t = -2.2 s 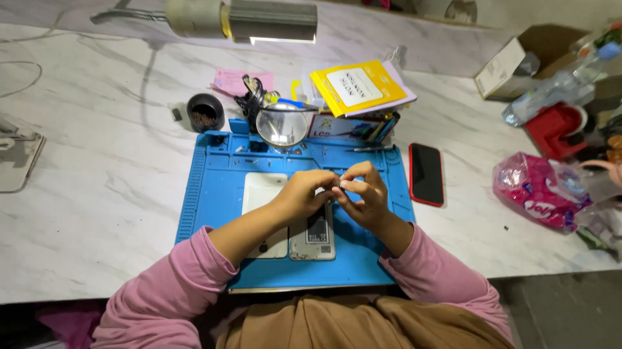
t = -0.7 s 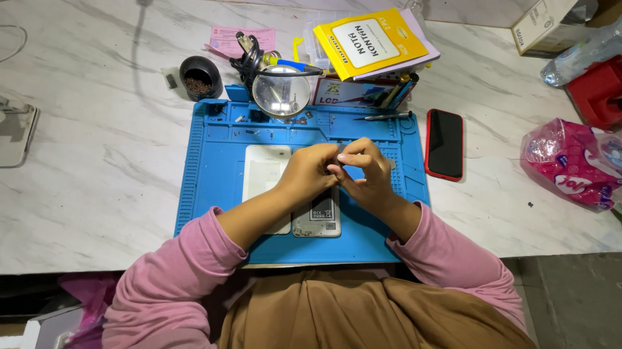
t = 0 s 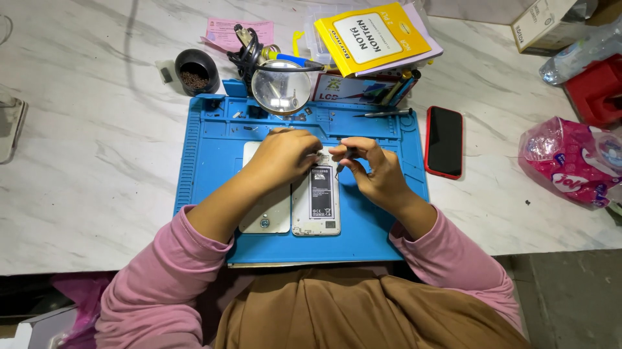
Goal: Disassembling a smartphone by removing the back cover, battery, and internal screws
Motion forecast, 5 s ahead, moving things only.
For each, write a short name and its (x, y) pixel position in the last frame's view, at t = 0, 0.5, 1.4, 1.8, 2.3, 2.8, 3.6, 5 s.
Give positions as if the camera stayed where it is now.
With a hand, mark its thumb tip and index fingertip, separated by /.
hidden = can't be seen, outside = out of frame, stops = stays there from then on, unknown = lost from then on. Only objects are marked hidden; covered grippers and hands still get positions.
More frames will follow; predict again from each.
small grey precision screwdriver: (346, 158) (342, 154) (340, 158) (344, 154) (345, 150) (343, 153) (346, 148) (367, 149)
left hand: (317, 160)/(315, 152) (314, 157)/(311, 149) (312, 156)/(308, 149) (312, 156)/(308, 150) (311, 157)/(308, 150) (312, 159)/(310, 150) (311, 158)/(307, 151) (337, 169)/(332, 168)
right hand: (338, 161)/(340, 144) (341, 160)/(339, 133) (334, 165)/(336, 143) (338, 161)/(341, 135) (341, 158)/(343, 129) (339, 160)/(344, 132) (340, 164)/(347, 131) (351, 161)/(387, 134)

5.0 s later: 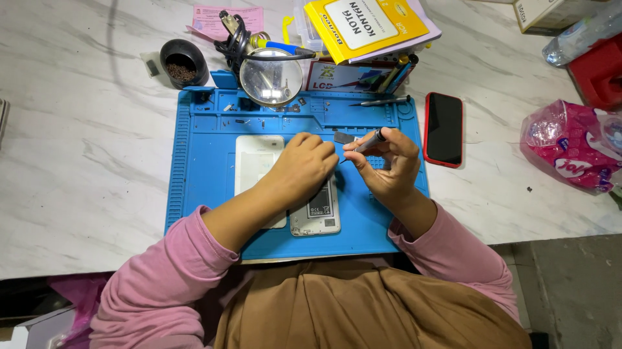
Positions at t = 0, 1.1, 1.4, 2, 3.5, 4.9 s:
small grey precision screwdriver: (364, 142) (344, 127) (342, 123) (338, 124) (335, 127) (337, 122)
left hand: (334, 163)/(329, 162) (304, 133)/(300, 132) (299, 125)/(297, 123) (296, 123)/(296, 123) (297, 117)/(300, 123) (303, 128)/(304, 130)
right hand: (348, 155)/(384, 127) (331, 133)/(354, 113) (332, 127)/(348, 103) (329, 131)/(344, 104) (325, 137)/(336, 109) (335, 129)/(340, 103)

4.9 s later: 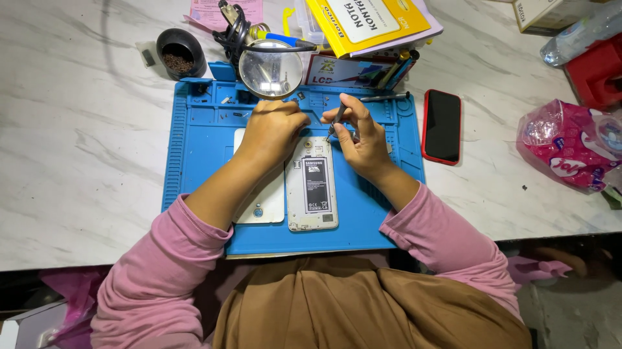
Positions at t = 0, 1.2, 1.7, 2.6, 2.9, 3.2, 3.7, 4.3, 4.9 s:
small grey precision screwdriver: (337, 117) (337, 124) (339, 126) (339, 126) (340, 126) (341, 126) (341, 125) (343, 125) (361, 118)
left hand: (302, 123)/(303, 125) (305, 134)/(303, 137) (305, 136)/(305, 139) (308, 140)/(308, 144) (310, 141)/(311, 143) (309, 140)/(311, 143) (309, 140)/(312, 141) (315, 147)/(313, 142) (330, 148)/(327, 144)
right hand: (334, 124)/(341, 97) (327, 134)/(342, 106) (335, 131)/(342, 105) (328, 137)/(345, 110) (332, 135)/(347, 110) (332, 135)/(348, 109) (341, 131)/(349, 107) (334, 133)/(352, 104) (347, 124)/(377, 100)

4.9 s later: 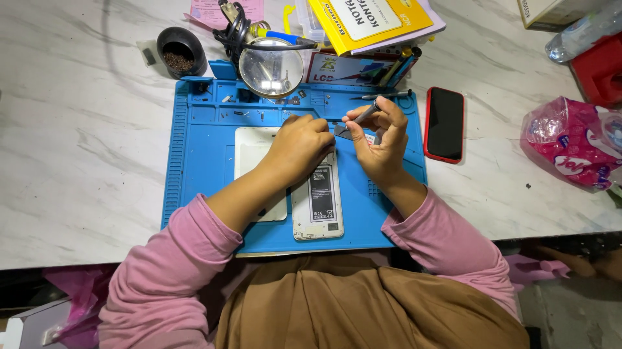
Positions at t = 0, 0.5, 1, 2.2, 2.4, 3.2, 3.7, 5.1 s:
small grey precision screwdriver: (363, 116) (365, 116) (359, 118) (337, 127) (336, 129) (332, 130) stops
left hand: (331, 146)/(329, 143) (329, 134)/(326, 138) (309, 124)/(307, 130) (295, 145)/(298, 139) stops
right hand: (349, 123)/(379, 99) (352, 122)/(382, 98) (346, 126)/(377, 100) (326, 136)/(347, 109) (324, 138)/(346, 111) (322, 137)/(334, 111) (324, 137)/(330, 108) (329, 134)/(337, 111)

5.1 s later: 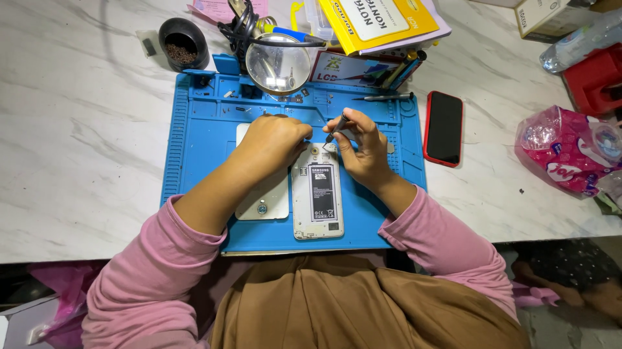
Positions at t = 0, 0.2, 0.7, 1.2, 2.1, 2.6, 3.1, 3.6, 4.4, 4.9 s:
small grey precision screwdriver: (336, 128) (338, 128) (339, 127) (343, 126) (338, 129) (339, 129) (340, 128) (346, 128) (357, 127) (362, 126)
left hand: (303, 146)/(304, 140) (303, 146)/(305, 140) (304, 145)/(306, 138) (304, 145)/(306, 139) (311, 144)/(312, 139) (312, 143)/(313, 140) (312, 143)/(315, 141) (315, 148)/(316, 142) (318, 146)/(320, 144) (319, 143)/(319, 144)
right hand: (335, 134)/(345, 110) (333, 135)/(349, 113) (336, 133)/(348, 110) (335, 133)/(353, 110) (332, 137)/(346, 115) (331, 139)/(344, 111) (337, 134)/(347, 108) (334, 137)/(358, 106) (343, 135)/(374, 106) (347, 132)/(379, 106)

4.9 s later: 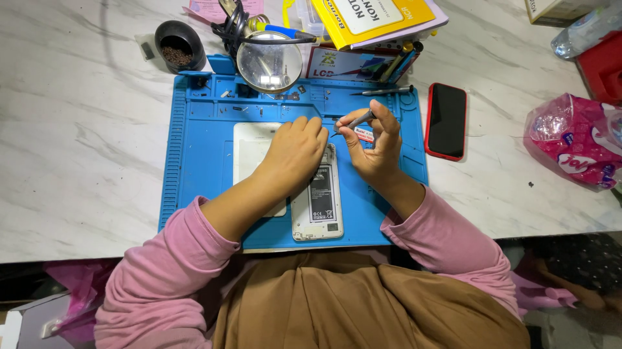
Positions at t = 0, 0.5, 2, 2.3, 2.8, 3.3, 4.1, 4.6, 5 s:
small grey precision screwdriver: (356, 122) (352, 122) (326, 141) (319, 147) stops
left hand: (316, 141)/(315, 141) (304, 118)/(302, 121) (281, 129)/(283, 125) (286, 124)/(286, 124) (297, 121)/(297, 121) (302, 142)/(299, 140) (313, 151)/(318, 148) (317, 155)/(313, 146) (311, 156)/(313, 154)
right hand: (342, 129)/(372, 101) (338, 132)/(364, 103) (316, 150)/(332, 118) (309, 156)/(320, 127) (308, 155)/(319, 129) (306, 154)/(320, 126) (320, 151)/(317, 126) stops

